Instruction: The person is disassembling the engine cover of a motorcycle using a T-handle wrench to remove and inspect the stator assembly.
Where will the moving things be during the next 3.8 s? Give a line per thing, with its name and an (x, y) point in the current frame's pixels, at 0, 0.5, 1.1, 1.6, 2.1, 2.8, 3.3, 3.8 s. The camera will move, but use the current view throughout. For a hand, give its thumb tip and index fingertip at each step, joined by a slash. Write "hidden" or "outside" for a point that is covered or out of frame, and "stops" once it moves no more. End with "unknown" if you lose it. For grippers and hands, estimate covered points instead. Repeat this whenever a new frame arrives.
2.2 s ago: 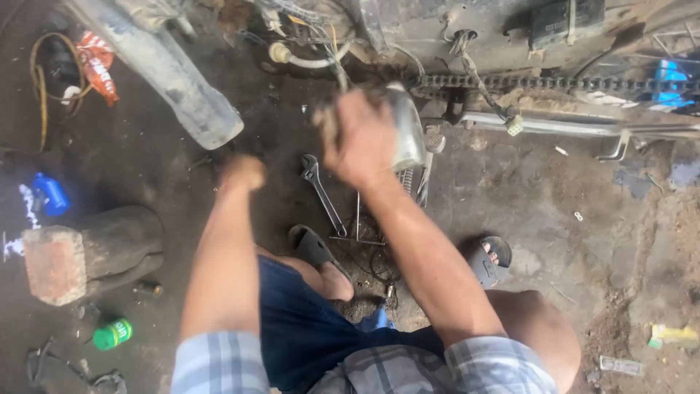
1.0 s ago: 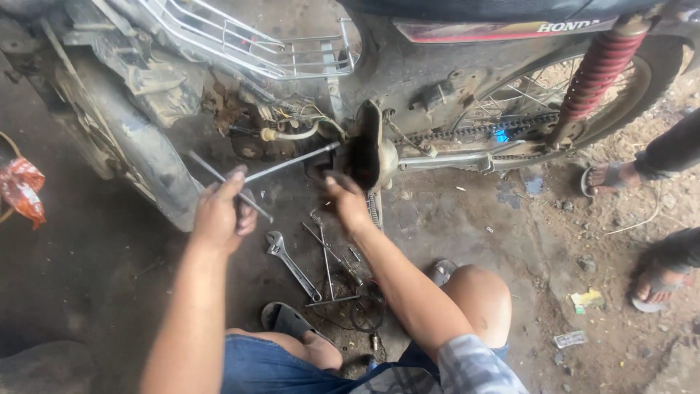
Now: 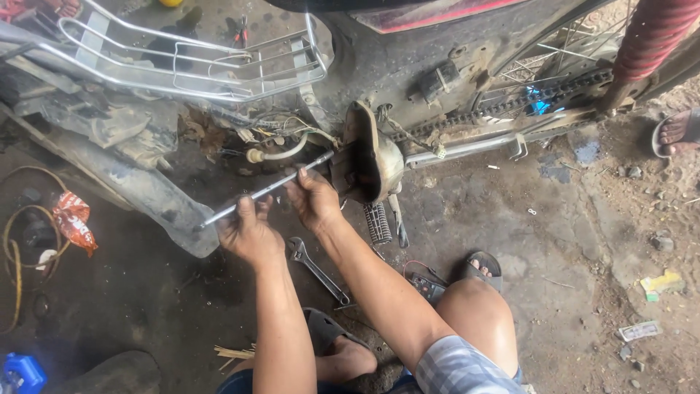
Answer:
long steel T-handle socket wrench: (266, 190) (264, 199) (266, 193) (259, 195) (263, 199) (223, 243) (196, 324) (231, 295)
left hand: (243, 197)/(235, 199) (247, 205)/(240, 200) (241, 205)/(235, 202) (243, 205)/(228, 195) (249, 202)/(241, 192) (188, 253)/(191, 242) (161, 327)/(165, 322) (241, 327)/(217, 296)
right hand: (298, 169)/(299, 171) (299, 166)/(300, 165) (301, 165)/(300, 176) (307, 159)/(300, 161) (340, 161)/(322, 173) (314, 189)/(312, 190) (282, 271)/(282, 270) (318, 241)/(320, 247)

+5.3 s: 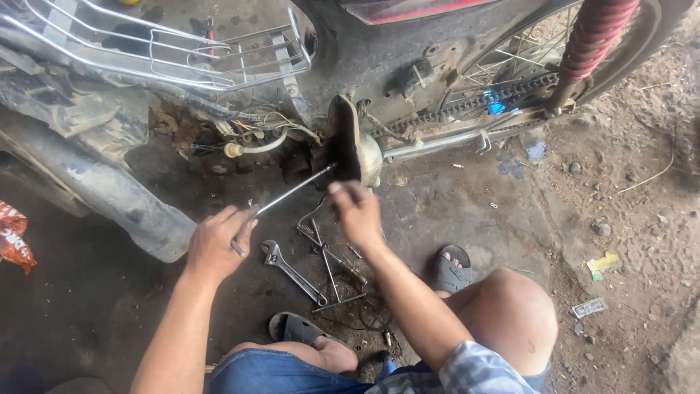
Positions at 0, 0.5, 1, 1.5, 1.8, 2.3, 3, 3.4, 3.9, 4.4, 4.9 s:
long steel T-handle socket wrench: (282, 197) (284, 206) (272, 182) (275, 207) (290, 199) (265, 189) (266, 182) (270, 186) (273, 186) (275, 186) (268, 192)
metal engine side cover with stator: (352, 148) (347, 154) (348, 155) (340, 162) (348, 157) (339, 160) (344, 151) (349, 152) (349, 154) (354, 147) (350, 153)
left hand: (250, 224)/(256, 216) (259, 233)/(269, 221) (249, 195)/(241, 198) (230, 194)/(230, 208) (266, 196)/(282, 211) (255, 193)/(237, 178) (253, 183)/(248, 170) (260, 181)/(246, 175) (268, 174)/(259, 173) (264, 177)/(260, 178) (270, 179)/(264, 182)
right hand: (330, 186)/(329, 189) (332, 100)/(347, 101) (330, 119)/(330, 118) (337, 136)/(340, 133) (342, 117)/(341, 117) (362, 154)/(375, 138) (334, 191)/(336, 177) (331, 180)/(329, 171) (334, 171)/(334, 168) (337, 166)/(338, 169) (334, 165)/(337, 172)

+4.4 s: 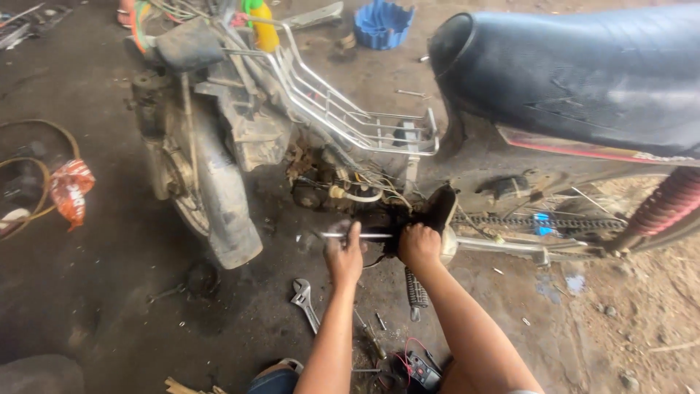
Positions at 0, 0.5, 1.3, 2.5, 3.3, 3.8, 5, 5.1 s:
long steel T-handle socket wrench: (363, 235) (352, 238) (360, 224) (223, 287) (321, 299) (349, 317) (384, 291) (385, 291)
metal engine side cover with stator: (429, 224) (423, 228) (424, 226) (427, 227) (427, 227) (427, 227) (423, 238) (421, 238)
left hand: (358, 225)/(352, 224) (359, 228)/(352, 229) (356, 224)/(353, 212) (189, 271)/(199, 263) (311, 300)/(317, 284) (308, 355)/(335, 354) (367, 321)/(369, 308) (369, 322)/(369, 305)
right hand: (409, 236)/(409, 239) (407, 234)/(406, 241) (409, 237)/(409, 239) (336, 316)/(336, 301) (360, 284)/(339, 292) (359, 289)/(367, 312) (431, 219)/(426, 209) (430, 218)/(426, 209)

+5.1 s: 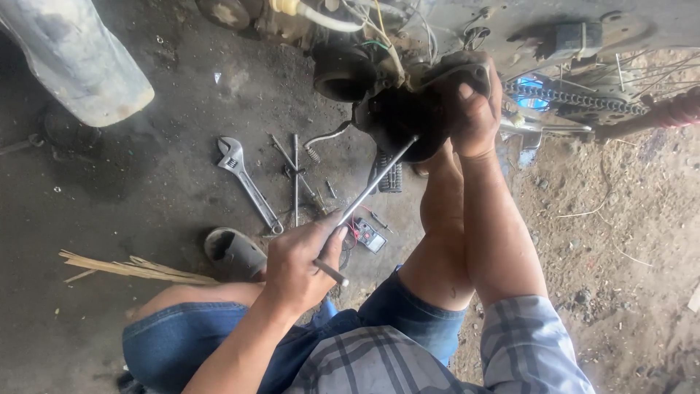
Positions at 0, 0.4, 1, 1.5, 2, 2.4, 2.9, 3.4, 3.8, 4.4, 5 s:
long steel T-handle socket wrench: (366, 192) (379, 195) (342, 181) (319, 182) (327, 175) (327, 176) (308, 184) (305, 178) (362, 175) (402, 144) (439, 133)
metal engine side cover with stator: (421, 112) (422, 108) (404, 111) (403, 108) (410, 108) (403, 107) (409, 102) (396, 105) (411, 97) (425, 89) (424, 93)
left hand: (341, 232)/(342, 210) (360, 239)/(360, 214) (317, 205)/(303, 200) (259, 177)/(271, 195) (281, 170)/(276, 197) (268, 183)/(281, 198) (239, 179)/(261, 200) (241, 170)/(269, 199) (324, 188)/(304, 211) (391, 153)/(363, 161) (416, 142)/(431, 65)
right hand: (462, 88)/(450, 67) (466, 82)/(455, 51) (440, 72)/(451, 56) (407, 77)/(411, 59) (420, 65)/(418, 55) (408, 76)/(413, 69) (422, 64)/(404, 56) (393, 86)/(407, 61) (449, 51)/(441, 39) (496, 10)/(471, 30) (517, 118)/(472, 44)

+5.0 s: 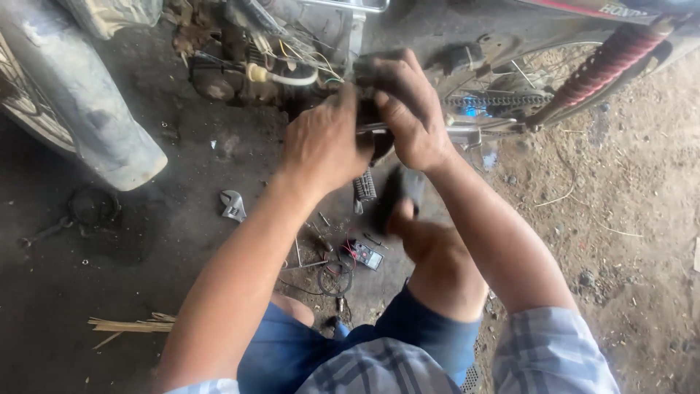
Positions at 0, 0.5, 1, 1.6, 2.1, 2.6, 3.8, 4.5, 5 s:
long steel T-handle socket wrench: (366, 127) (334, 146) (358, 112) (361, 110) (338, 132) (359, 134) (367, 160) (352, 154) (347, 152)
left hand: (363, 143)/(357, 90) (342, 153)/(320, 157) (341, 160)/(322, 173) (322, 161)/(314, 189) (329, 138)/(361, 180) (331, 146)/(342, 112) (357, 158)/(347, 216) (411, 229)/(402, 229) (328, 189)/(309, 197)
right hand: (382, 96)/(359, 68) (364, 121)/(344, 146) (361, 109)/(366, 136) (343, 98)/(348, 134) (337, 140)/(321, 138) (319, 168)/(340, 161) (322, 160)/(337, 157) (330, 166)/(339, 160) (325, 169)/(338, 158)

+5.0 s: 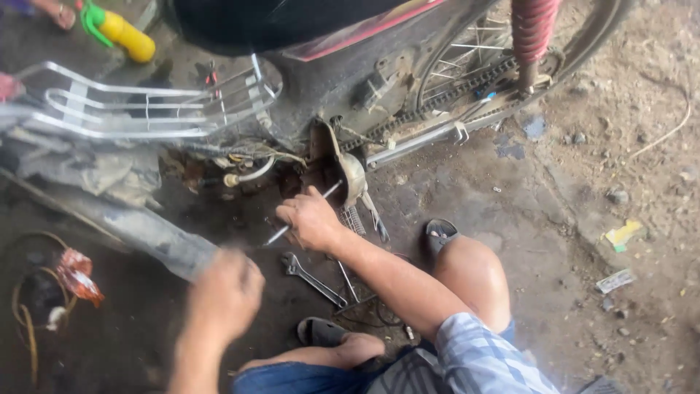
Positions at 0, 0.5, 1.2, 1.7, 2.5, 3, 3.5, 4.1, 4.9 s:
long steel T-handle socket wrench: (301, 214) (298, 215) (298, 214) (297, 214) (298, 218) (297, 253) (237, 321) (254, 344) (251, 334)
left hand: (253, 265)/(245, 275) (239, 254)/(239, 236) (284, 290)/(298, 274) (240, 253)/(235, 264) (257, 274)/(254, 278) (250, 332)/(229, 318) (225, 389)/(243, 384) (214, 386)/(230, 382) (239, 310)/(235, 301)
right hand: (288, 235)/(292, 224) (280, 235)/(286, 224) (287, 228)/(288, 219) (283, 232)/(284, 223) (282, 238)/(286, 230) (283, 290)/(284, 282) (217, 346)/(230, 335) (285, 261)/(286, 262) (337, 160)/(361, 153)

